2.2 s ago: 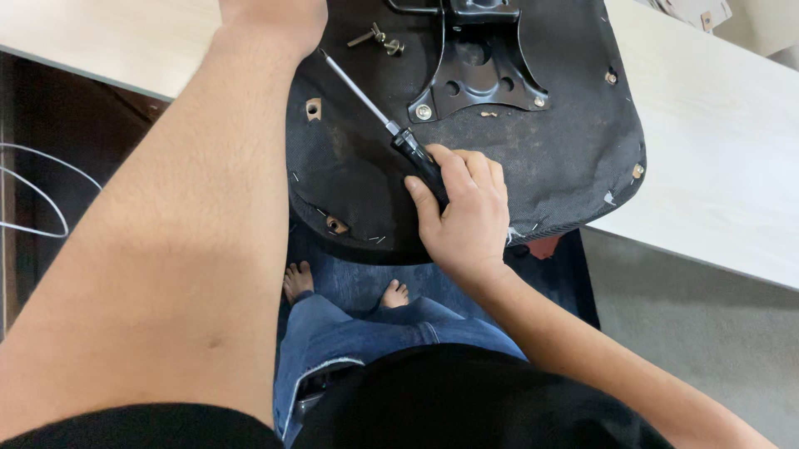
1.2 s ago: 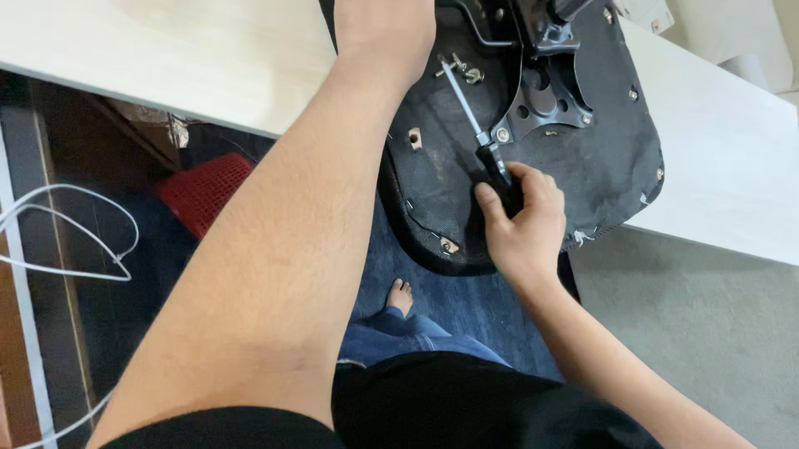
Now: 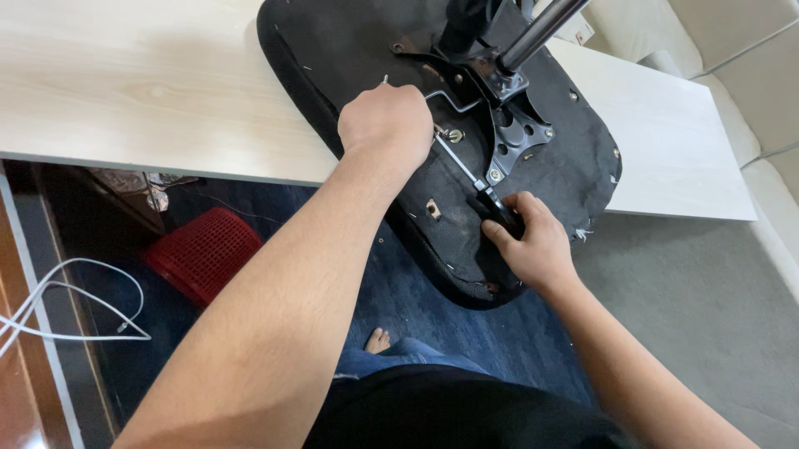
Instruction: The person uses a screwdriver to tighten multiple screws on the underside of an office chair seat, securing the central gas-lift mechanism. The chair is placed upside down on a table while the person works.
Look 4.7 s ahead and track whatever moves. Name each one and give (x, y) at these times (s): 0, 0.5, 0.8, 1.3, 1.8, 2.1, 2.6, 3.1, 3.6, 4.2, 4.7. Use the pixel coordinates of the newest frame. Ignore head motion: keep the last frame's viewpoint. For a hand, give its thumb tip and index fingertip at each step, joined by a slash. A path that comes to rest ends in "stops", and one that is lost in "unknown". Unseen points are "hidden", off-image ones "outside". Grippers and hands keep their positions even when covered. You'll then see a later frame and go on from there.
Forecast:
black-handled screwdriver: (483, 191) (535, 210) (570, 222) (589, 173) (571, 144) (546, 146) (547, 144) (539, 143) (534, 146) (532, 151) (526, 177)
black office chair: (472, 97) (473, 100) (472, 107) (452, 80) (453, 70) (479, 75) stops
left hand: (405, 116)/(404, 130) (393, 123)/(390, 125) (390, 131)/(387, 134) (426, 132)/(413, 135) (489, 125)/(492, 112) (480, 141)/(481, 133) (504, 164)/(502, 155) (491, 186)/(491, 173) (493, 210)/(496, 193) (491, 198)/(491, 188) (486, 216)/(482, 194)
right hand: (488, 224)/(506, 205) (519, 244)/(547, 231) (530, 250)/(547, 248) (553, 205)/(570, 196) (537, 172)/(551, 176) (509, 177)/(521, 179) (516, 175)/(522, 179) (511, 174)/(519, 175) (508, 180)/(518, 181) (508, 187)/(516, 188) (534, 213)/(526, 187)

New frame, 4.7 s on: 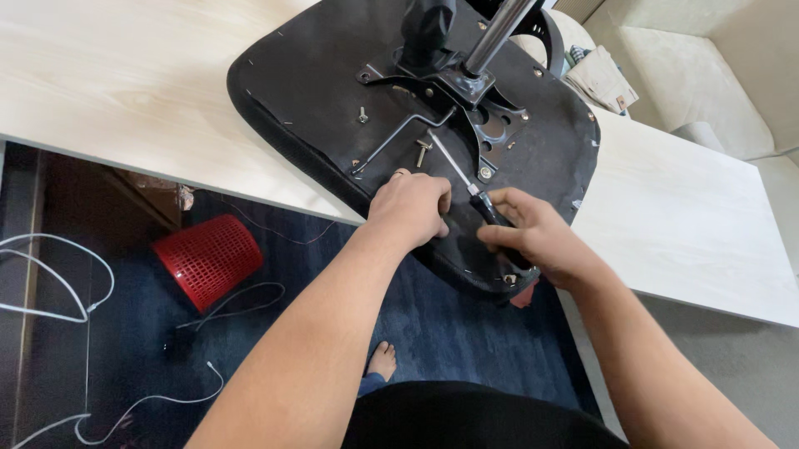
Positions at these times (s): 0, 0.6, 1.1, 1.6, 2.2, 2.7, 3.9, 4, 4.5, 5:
black-handled screwdriver: (477, 196) (508, 212) (489, 186) (491, 181) (495, 183) (484, 171) (473, 166) (469, 167) (471, 169) (469, 174)
left hand: (440, 233)/(438, 212) (440, 221)/(436, 217) (438, 217)/(446, 210) (447, 230)/(446, 221) (446, 230)/(448, 220) (441, 215)/(441, 204) (441, 215)/(437, 208) (440, 215)/(436, 209) (444, 226)/(442, 220) (441, 228)/(445, 220)
right hand: (482, 231)/(480, 207) (552, 231)/(553, 208) (511, 171)/(518, 138) (506, 148)/(520, 132) (507, 169)/(514, 142) (503, 153)/(512, 122) (497, 128)/(509, 105) (493, 126)/(506, 105) (483, 121)/(493, 92) (484, 132)/(495, 107)

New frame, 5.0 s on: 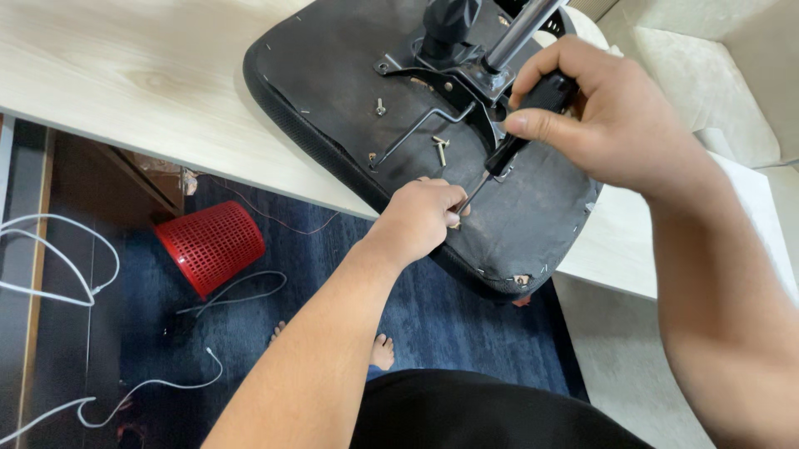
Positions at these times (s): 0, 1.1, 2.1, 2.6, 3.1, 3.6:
black-handled screwdriver: (496, 165) (487, 158) (495, 167) (489, 168) (493, 167) (484, 153)
left hand: (457, 219)/(461, 212) (452, 223)/(458, 220) (447, 226)/(458, 222) (449, 226)/(458, 224) (449, 222)/(459, 219) (444, 203)/(443, 199)
right hand: (514, 123)/(525, 99) (490, 124)/(498, 92) (505, 139)/(498, 110) (487, 134)/(494, 105) (509, 137)/(524, 108) (515, 110)/(537, 81)

